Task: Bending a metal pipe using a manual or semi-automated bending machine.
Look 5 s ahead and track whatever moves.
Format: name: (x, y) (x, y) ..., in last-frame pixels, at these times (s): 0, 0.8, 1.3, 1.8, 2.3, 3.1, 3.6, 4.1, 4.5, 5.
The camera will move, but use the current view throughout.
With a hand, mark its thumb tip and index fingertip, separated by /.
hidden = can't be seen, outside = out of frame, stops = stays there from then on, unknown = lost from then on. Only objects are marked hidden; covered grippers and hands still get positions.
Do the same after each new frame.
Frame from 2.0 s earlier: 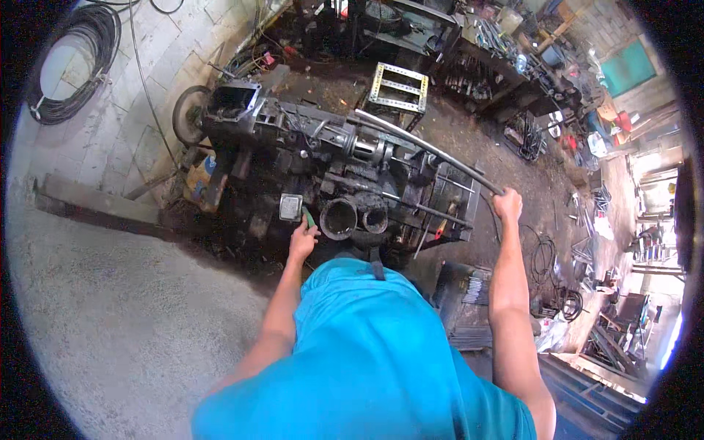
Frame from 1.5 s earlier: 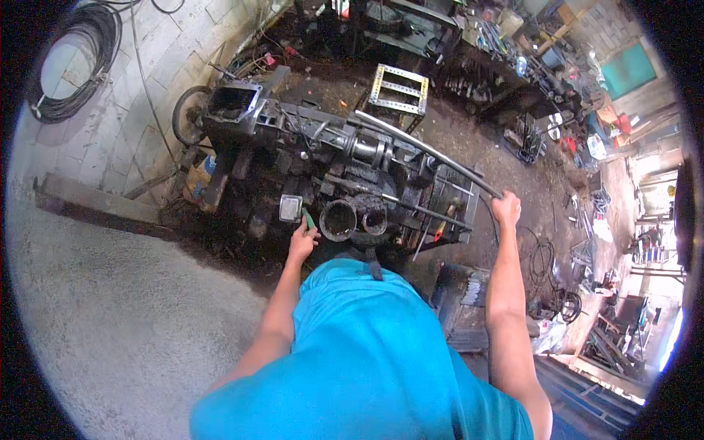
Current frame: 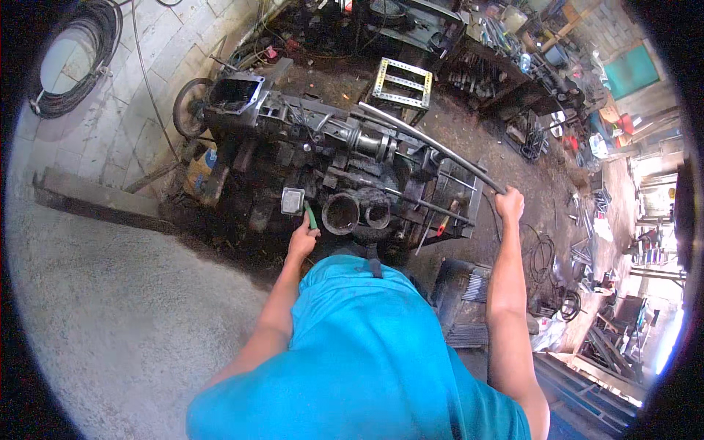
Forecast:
left hand: (317, 232)/(307, 213) (318, 231)/(307, 213) (324, 206)/(318, 209) (322, 208)/(311, 204) (321, 209)/(309, 205) stops

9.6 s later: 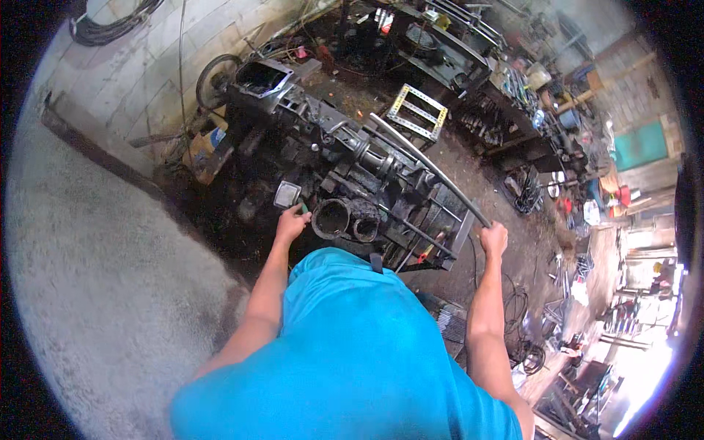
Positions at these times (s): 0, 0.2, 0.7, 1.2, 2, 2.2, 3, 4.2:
left hand: (308, 214)/(301, 205) (308, 216)/(301, 207) (308, 217)/(300, 207) (309, 220)/(301, 209) (309, 220)/(300, 209) (310, 218)/(301, 208) (308, 219)/(300, 208) (297, 229)/(295, 221)

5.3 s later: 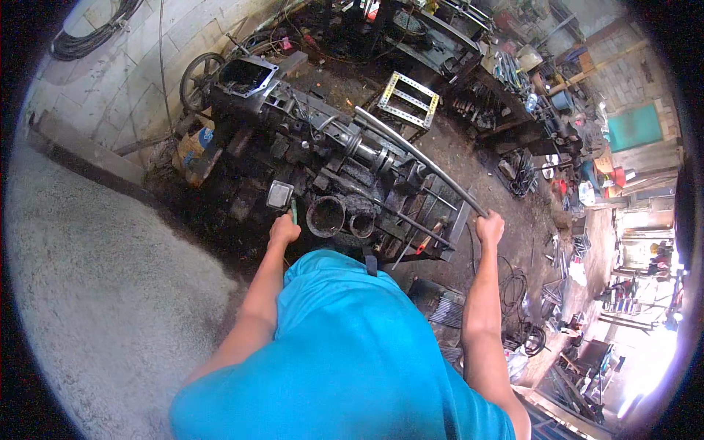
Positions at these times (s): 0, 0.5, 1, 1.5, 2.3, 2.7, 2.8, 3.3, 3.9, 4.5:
left hand: (294, 225)/(290, 219) (304, 214)/(297, 208) (294, 229)/(290, 220) (293, 228)/(290, 220) (299, 227)/(291, 217) (297, 229)/(285, 222) stops

